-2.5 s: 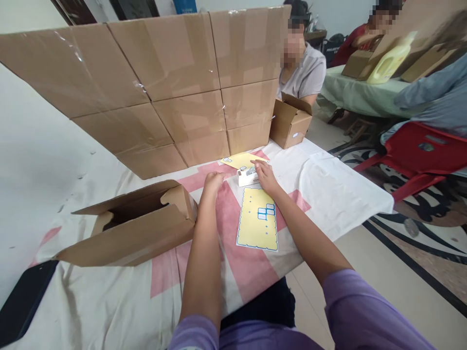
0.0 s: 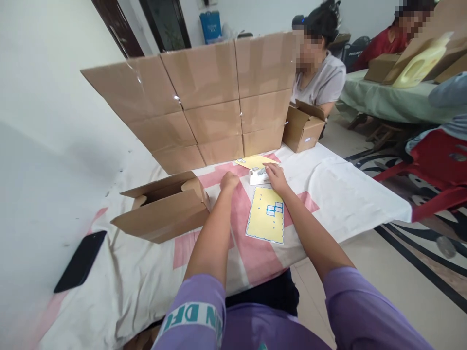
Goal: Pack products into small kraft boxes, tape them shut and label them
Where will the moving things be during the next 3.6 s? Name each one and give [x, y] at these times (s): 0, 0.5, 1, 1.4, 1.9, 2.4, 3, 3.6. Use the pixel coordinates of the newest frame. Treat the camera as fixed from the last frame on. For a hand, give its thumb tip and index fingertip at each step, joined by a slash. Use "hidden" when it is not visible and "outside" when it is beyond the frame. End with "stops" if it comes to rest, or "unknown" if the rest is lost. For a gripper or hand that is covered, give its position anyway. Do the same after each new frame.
small kraft box: [164, 209] [164, 209] [164, 209] [164, 209] [172, 208] [180, 206] [181, 205] [177, 207]
strip of clear tape: hidden [243, 175] [191, 230] [155, 240] [156, 201] [157, 198] [165, 201] [167, 194]
right hand: [266, 165]/[261, 165] [264, 164]/[262, 157] [199, 225]/[202, 234] [167, 232]/[175, 238] [158, 199]/[171, 199] [163, 199]/[168, 198] [163, 201]/[171, 197] [187, 177]/[196, 174]

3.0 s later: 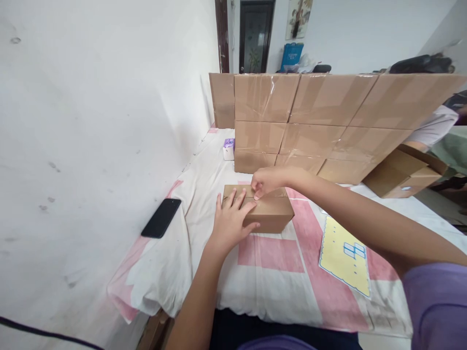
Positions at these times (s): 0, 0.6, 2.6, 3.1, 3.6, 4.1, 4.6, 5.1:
small kraft box: [258, 208] [256, 208] hidden [239, 208] [237, 209] [231, 210] stops
small blue-bordered label: hidden hidden [314, 185] [318, 180] [286, 209] [284, 210] stops
left hand: [257, 222]/[256, 205] [246, 216]/[260, 208] unknown
right hand: [256, 199]/[260, 197] [269, 183]/[275, 183] [320, 192]/[318, 191] [320, 178]/[318, 181] [289, 212]/[285, 212] [288, 215]/[284, 211] [291, 227]/[285, 208] [286, 223]/[280, 203]

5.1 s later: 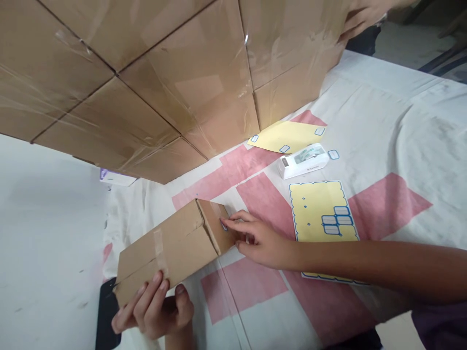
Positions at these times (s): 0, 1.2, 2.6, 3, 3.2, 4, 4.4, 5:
small kraft box: [174, 252] [164, 267] hidden hidden hidden hidden hidden hidden
small kraft box: [73, 158] [73, 158] [73, 158] [92, 150] [99, 148] [64, 184] outside outside
purple tissue pack: [115, 177] [115, 177] [115, 177] [118, 168] [119, 166] [106, 198] [104, 274] outside
right hand: [238, 243]/[217, 222] [234, 286]/[214, 209] [180, 147]/[174, 129] [96, 170]/[82, 147] [96, 167]/[92, 148] [69, 197]/[52, 177] [91, 277]/[50, 287] outside/[257, 347]

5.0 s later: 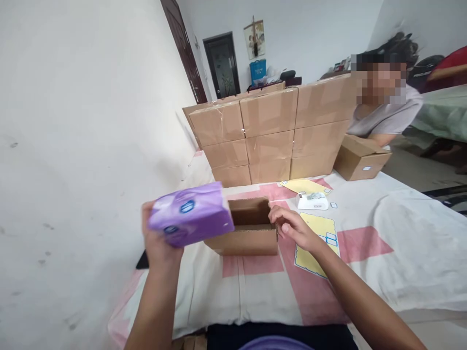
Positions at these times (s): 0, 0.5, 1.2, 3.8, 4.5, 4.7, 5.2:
small kraft box: [247, 229] [252, 234] [252, 241] [250, 230] [237, 230] stops
purple tissue pack: [191, 215] [250, 217] [240, 213] [241, 241] [235, 220] stops
left hand: [168, 209]/[168, 207] [235, 201]/[228, 208] [232, 197]/[228, 200] [251, 230]/[254, 235] [218, 238]/[219, 228] [212, 227]/[206, 209] [213, 226]/[205, 202]
right hand: [282, 227]/[274, 226] [279, 230]/[280, 227] [273, 235]/[276, 225] [267, 242]/[271, 229] [257, 235]/[252, 221] [261, 228]/[258, 212] [258, 209]/[257, 192]

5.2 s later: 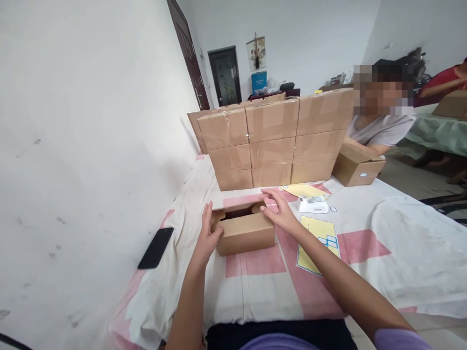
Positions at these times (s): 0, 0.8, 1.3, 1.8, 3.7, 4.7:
small kraft box: [244, 227] [244, 225] [243, 227] [227, 224] stops
white tape dispenser: [314, 205] [314, 205] [312, 207] [314, 205] [309, 212] [306, 212]
left hand: [218, 226]/[211, 203] [251, 232]/[240, 216] [251, 231]/[242, 216] [314, 209]/[313, 199] unknown
right hand: [262, 209]/[261, 194] [262, 213]/[261, 216] [312, 198]/[311, 196] [320, 195]/[317, 199] stops

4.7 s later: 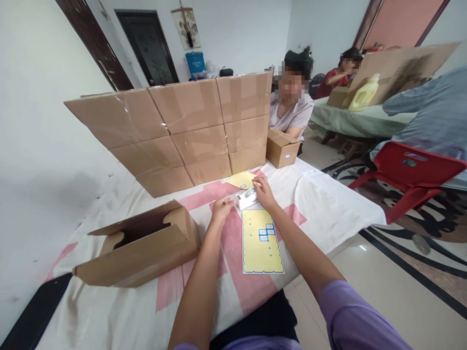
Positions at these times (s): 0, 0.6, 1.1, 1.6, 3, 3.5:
strip of clear tape: [236, 200] [231, 198] [218, 234] [158, 280] [145, 228] [149, 230]
left hand: [234, 198]/[232, 198] [228, 195]/[225, 203] [220, 237]/[206, 251] [162, 290]/[143, 316] [142, 254]/[137, 232] [148, 263]/[151, 237]
right hand: [254, 181]/[252, 182] [255, 181]/[254, 180] [230, 236]/[223, 232] [162, 284]/[160, 283] [147, 228]/[152, 231] [151, 228]/[154, 230]

